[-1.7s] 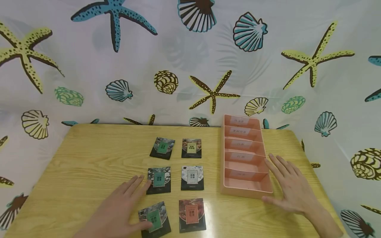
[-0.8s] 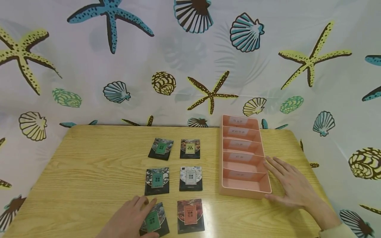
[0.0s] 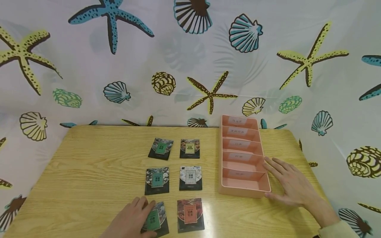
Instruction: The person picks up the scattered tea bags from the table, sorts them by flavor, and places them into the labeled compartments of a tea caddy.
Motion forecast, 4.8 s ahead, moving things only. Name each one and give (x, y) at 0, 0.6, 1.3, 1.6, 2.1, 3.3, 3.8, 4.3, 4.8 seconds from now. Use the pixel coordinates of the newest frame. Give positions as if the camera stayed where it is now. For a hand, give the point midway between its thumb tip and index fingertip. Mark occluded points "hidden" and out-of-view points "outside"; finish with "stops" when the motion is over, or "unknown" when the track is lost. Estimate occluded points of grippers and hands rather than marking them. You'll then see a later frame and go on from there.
green tea bag: (154, 220) (156, 221) (163, 208) (169, 201) (185, 187) (236, 172) (242, 180) (241, 183) (238, 178)
left hand: (152, 209) (151, 207) (158, 195) (164, 190) (179, 176) (223, 162) (230, 170) (229, 172) (213, 156)

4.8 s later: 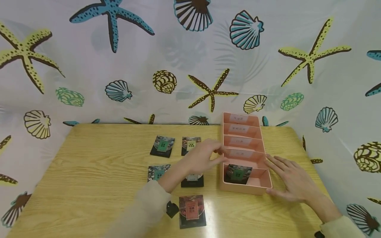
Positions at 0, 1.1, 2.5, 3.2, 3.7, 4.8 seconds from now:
green tea bag: (162, 146) (162, 146) (163, 147) (162, 146) (164, 145) (192, 142)
left hand: (213, 153) (162, 130) (150, 141) (149, 140) (150, 138) (173, 139)

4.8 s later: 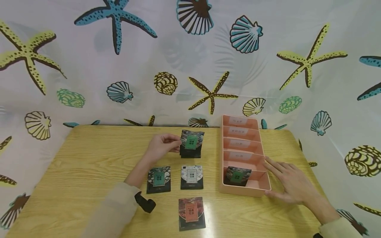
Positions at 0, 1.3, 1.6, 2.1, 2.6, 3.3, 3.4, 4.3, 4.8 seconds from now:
green tea bag: (192, 142) (233, 166) (239, 170) (240, 175) stops
left hand: (172, 139) (208, 159) (214, 162) (218, 167) (205, 154) (187, 154) (185, 158) (171, 187) (170, 196)

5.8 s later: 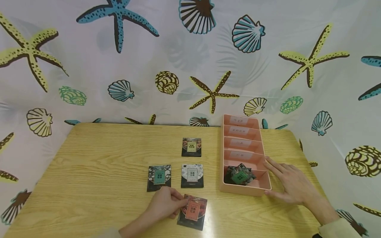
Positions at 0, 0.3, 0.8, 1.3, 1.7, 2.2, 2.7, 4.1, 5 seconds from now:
red tea bag: (192, 212) (192, 212) (193, 212) (193, 212) (193, 214) (193, 214) (196, 207) (217, 158) (236, 153)
left hand: (177, 193) (177, 192) (182, 193) (181, 196) (180, 197) (179, 195) (181, 190) (199, 151) (218, 144)

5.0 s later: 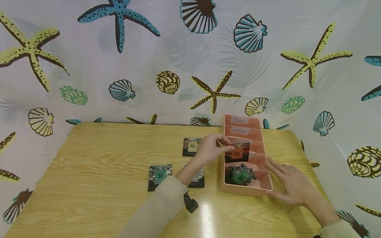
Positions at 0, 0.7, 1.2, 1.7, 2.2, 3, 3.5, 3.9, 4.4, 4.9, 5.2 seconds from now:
white tea bag: (195, 178) (195, 178) (195, 178) (195, 178) (195, 178) (194, 175) (195, 176) (194, 175) (194, 175) (194, 171) (195, 166)
left hand: (219, 144) (215, 147) (201, 147) (188, 152) (182, 158) (181, 164) (182, 165) (182, 166) (182, 166) (182, 161) (183, 156)

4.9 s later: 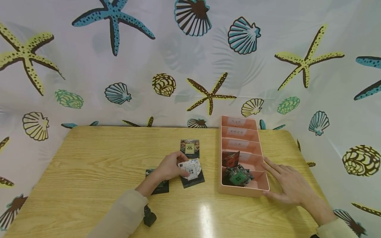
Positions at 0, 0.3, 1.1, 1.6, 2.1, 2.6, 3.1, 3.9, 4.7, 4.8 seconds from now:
white tea bag: (191, 173) (192, 168) (203, 155) (211, 144) (223, 137) (233, 140) (235, 142) (231, 147) stops
left hand: (179, 163) (180, 158) (191, 147) (200, 137) (210, 131) (218, 133) (221, 135) (219, 137) (202, 136) (200, 138)

